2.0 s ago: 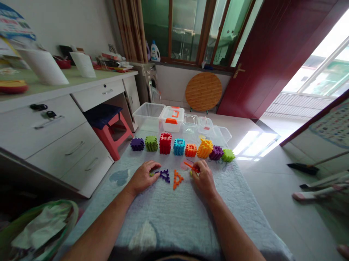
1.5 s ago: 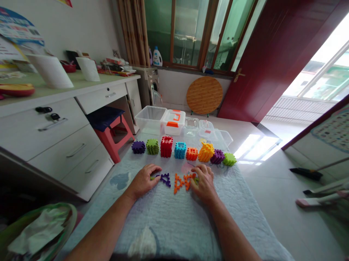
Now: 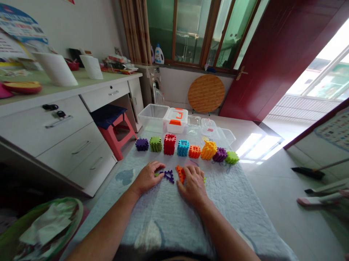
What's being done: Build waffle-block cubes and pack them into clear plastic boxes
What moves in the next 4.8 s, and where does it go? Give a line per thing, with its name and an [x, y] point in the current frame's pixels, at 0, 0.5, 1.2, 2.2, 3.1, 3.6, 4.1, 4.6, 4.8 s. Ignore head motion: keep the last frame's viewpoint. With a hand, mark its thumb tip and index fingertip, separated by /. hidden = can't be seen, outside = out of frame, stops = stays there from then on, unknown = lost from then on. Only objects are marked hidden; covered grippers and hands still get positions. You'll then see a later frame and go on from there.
orange triangle waffle piece: [179, 173] [181, 174] [181, 176] [181, 175] [180, 175] [182, 176] [182, 176] [194, 159] [197, 149]
orange triangle waffle piece: [182, 173] [183, 172] [182, 174] [182, 174] [182, 174] [183, 174] [183, 175] [195, 158] [198, 148]
right hand: [179, 181]/[182, 171] [182, 181]/[185, 172] [183, 182]/[185, 182] [185, 181]/[188, 182] [185, 181]/[186, 180] [185, 182]/[188, 182] [186, 182]/[188, 183] [196, 166]/[198, 168] [200, 155]/[201, 157]

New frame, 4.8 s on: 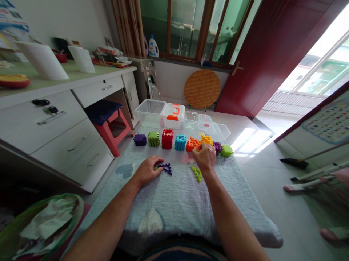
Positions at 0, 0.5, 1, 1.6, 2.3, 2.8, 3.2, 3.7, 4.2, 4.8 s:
purple triangle waffle piece: [167, 168] [167, 168] [168, 167] [167, 163] [169, 163] [166, 164] [137, 136] [140, 136] hidden hidden
lime green triangle waffle piece: [156, 167] [156, 167] [156, 167] [156, 167] [156, 167] [156, 167] [156, 167] [156, 167] [153, 170] [175, 171]
left hand: [163, 168]/[165, 164] [163, 173]/[167, 166] [165, 170]/[167, 164] [160, 165]/[164, 159] [164, 167]/[165, 164] [160, 165]/[159, 165] [132, 143]/[130, 143] [138, 140]/[134, 140] [150, 177]/[151, 167] [171, 176]/[173, 166]
right hand: [196, 148]/[198, 150] [193, 147]/[195, 148] [173, 169]/[174, 165] [176, 164]/[173, 160] [178, 167]/[173, 167] [179, 168]/[174, 168] [178, 168]/[174, 168] [178, 169]/[174, 169] [201, 163]/[199, 161] [197, 176]/[192, 168]

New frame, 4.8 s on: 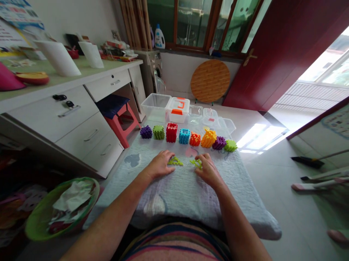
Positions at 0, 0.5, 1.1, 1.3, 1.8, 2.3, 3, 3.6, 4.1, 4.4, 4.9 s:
lime green triangle waffle piece: [175, 161] [175, 162] [179, 163] [179, 163] [180, 164] [229, 145] [231, 143] hidden hidden hidden hidden
lime green triangle waffle piece: [197, 163] [180, 163] [181, 163] [181, 163] [182, 163] [230, 143] [233, 141] hidden hidden hidden hidden
left hand: [174, 167]/[176, 158] [177, 166]/[178, 158] [174, 164]/[174, 163] [174, 164]/[175, 163] [174, 163]/[175, 162] [173, 162]/[175, 159] [171, 157]/[172, 154] [174, 157]/[176, 156] [181, 155]/[182, 153] stops
right hand: [199, 169]/[194, 161] [182, 166]/[176, 160] [186, 169]/[186, 168] [186, 168]/[186, 169] [187, 169]/[186, 170] [229, 151]/[230, 152] [234, 146]/[235, 148] [223, 158]/[222, 161] [222, 157]/[221, 160] [222, 157]/[221, 159] [228, 143]/[227, 146]

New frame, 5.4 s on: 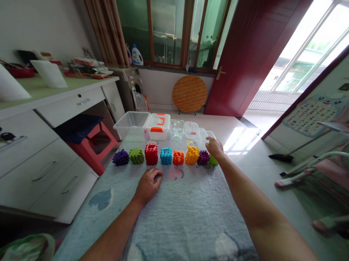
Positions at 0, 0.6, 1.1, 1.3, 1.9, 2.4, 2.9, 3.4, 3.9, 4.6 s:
stack of lime green waffle triangles: [213, 158] [213, 158] [213, 158] [213, 158] [213, 158] [212, 157] [214, 156] [181, 176] [176, 185] [179, 186]
small clear square tub: [208, 138] [218, 131] [186, 178] [182, 179] [183, 178] [182, 178] [183, 178] [180, 182] [180, 181] [183, 181]
left hand: [160, 177]/[163, 177] [160, 178]/[163, 177] [163, 178]/[164, 174] [170, 193]/[164, 164] [176, 195]/[170, 163] [175, 196]/[170, 163] [175, 196]/[170, 163] stops
right hand: [208, 143]/[206, 139] [216, 141]/[214, 140] [189, 189]/[187, 193] [178, 196]/[176, 191] [214, 165]/[214, 148] [215, 164]/[212, 156] [217, 161]/[214, 155] [185, 187]/[180, 176] [177, 187]/[173, 180] [213, 162]/[211, 153]

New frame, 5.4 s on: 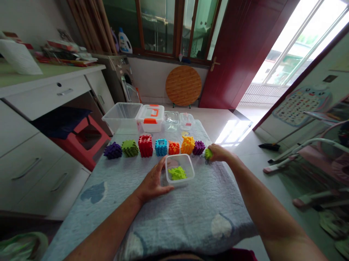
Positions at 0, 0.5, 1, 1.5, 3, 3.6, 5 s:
stack of lime green waffle squares: [208, 154] [183, 164] [175, 171] [177, 173] [206, 135] [202, 136] [202, 136]
small clear square tub: [179, 170] [178, 171] [177, 171] [179, 170] [207, 133] [204, 133] [207, 132]
left hand: [172, 187]/[167, 156] [173, 188]/[167, 156] [172, 189]/[167, 157] [173, 188]/[167, 157] [176, 175]/[180, 170] [174, 173]/[177, 168] [173, 173]/[177, 168]
right hand: [211, 160]/[209, 153] [188, 174]/[179, 162] [179, 177]/[173, 169] [191, 172]/[188, 166] [214, 135]/[212, 136] [212, 137]/[209, 133] [187, 123]/[184, 120]

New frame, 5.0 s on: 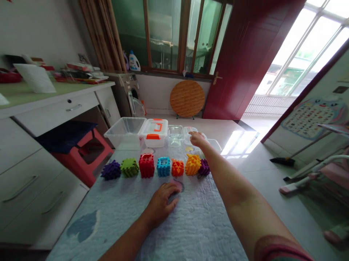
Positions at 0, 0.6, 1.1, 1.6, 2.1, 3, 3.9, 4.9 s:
clear box with pink latches: [190, 135] [190, 135] [193, 132] [192, 146] [168, 207] [172, 209] [171, 208] [168, 211]
clear plastic lid with handle: [190, 130] [190, 131] [193, 127] [194, 139] [168, 200] [172, 204] [171, 203] [196, 195]
left hand: [177, 200]/[181, 194] [177, 201]/[181, 194] [177, 200]/[181, 192] [176, 195]/[179, 189] [154, 189]/[159, 182] [154, 198]/[155, 185] [152, 198]/[157, 190] [163, 239]/[159, 183]
right hand: [192, 138]/[188, 134] [193, 138]/[190, 136] [197, 135]/[193, 129] [208, 160]/[201, 142] [199, 219]/[177, 211] [190, 194]/[188, 190] [191, 197]/[186, 194] [208, 192]/[202, 190]

